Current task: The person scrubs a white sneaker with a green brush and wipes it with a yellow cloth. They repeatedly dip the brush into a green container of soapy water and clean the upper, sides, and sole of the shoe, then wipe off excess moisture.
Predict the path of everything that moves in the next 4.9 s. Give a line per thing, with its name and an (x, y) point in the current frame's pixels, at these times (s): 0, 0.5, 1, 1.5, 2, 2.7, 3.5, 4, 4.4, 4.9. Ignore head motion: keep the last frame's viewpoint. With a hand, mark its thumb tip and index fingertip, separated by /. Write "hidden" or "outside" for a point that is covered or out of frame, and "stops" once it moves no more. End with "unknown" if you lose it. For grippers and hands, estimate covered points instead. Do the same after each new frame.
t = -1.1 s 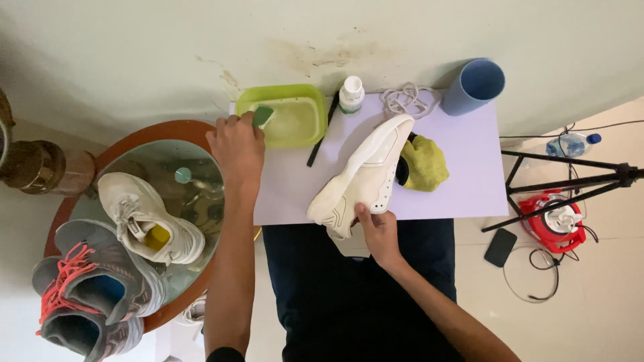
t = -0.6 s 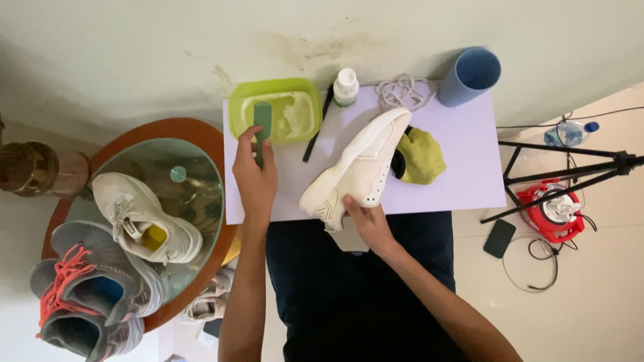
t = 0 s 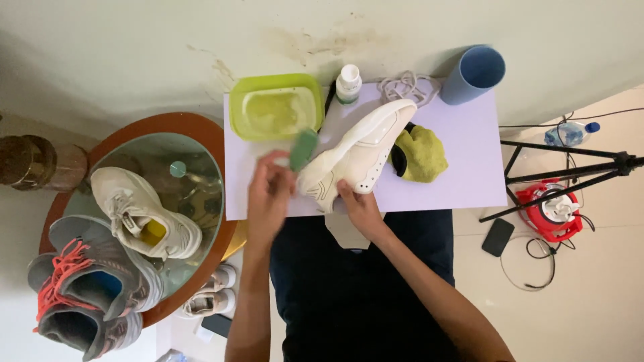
white sneaker: (358, 156) (357, 158) (363, 155) (362, 154) (360, 149) (356, 157) (359, 164) (350, 167) (346, 171) (347, 172)
green scrub brush: (299, 155) (328, 184) (326, 173) (333, 191) (322, 186) (340, 203) (320, 204) (332, 203) (350, 222) (311, 203)
left hand: (289, 172)/(286, 154) (324, 191)/(321, 194) (319, 177)/(314, 184) (325, 201)/(324, 197) (316, 198)/(316, 202) (335, 214)/(333, 216) (315, 216)/(314, 214) (326, 213)/(325, 221) (332, 226)/(327, 230) (302, 214)/(292, 218)
right hand: (340, 181)/(337, 161) (342, 188)/(338, 163) (339, 186)/(334, 163) (345, 191)/(342, 166) (346, 184)/(333, 183) (355, 186)/(345, 197) (369, 188)/(359, 196) (368, 184)/(358, 194) (369, 196)/(362, 209) (363, 193)/(352, 195)

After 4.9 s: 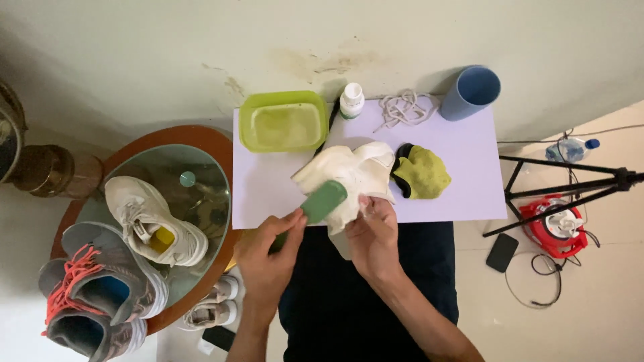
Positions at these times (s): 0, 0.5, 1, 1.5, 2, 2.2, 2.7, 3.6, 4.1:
white sneaker: (348, 181) (347, 180) (353, 180) (350, 179) (358, 183) (355, 181) (358, 184) (338, 171) (352, 166)
green scrub brush: (314, 209) (352, 229) (319, 214) (348, 211) (329, 211) (344, 212) (329, 202) (342, 215) (317, 203)
left hand: (305, 219)/(296, 223) (337, 239)/(338, 236) (309, 222)/(301, 225) (331, 216)/(327, 232) (317, 212)/(309, 231) (331, 216)/(324, 228) (321, 207)/(309, 228) (332, 219)/(313, 236) (307, 209)/(296, 211)
right hand: (363, 201)/(353, 203) (373, 203)/(369, 202) (382, 198)/(379, 202) (391, 198)/(375, 192) (400, 196)/(380, 187) (399, 199)/(380, 189) (398, 200)/(381, 192) (373, 189)/(363, 179) (389, 185)/(372, 167)

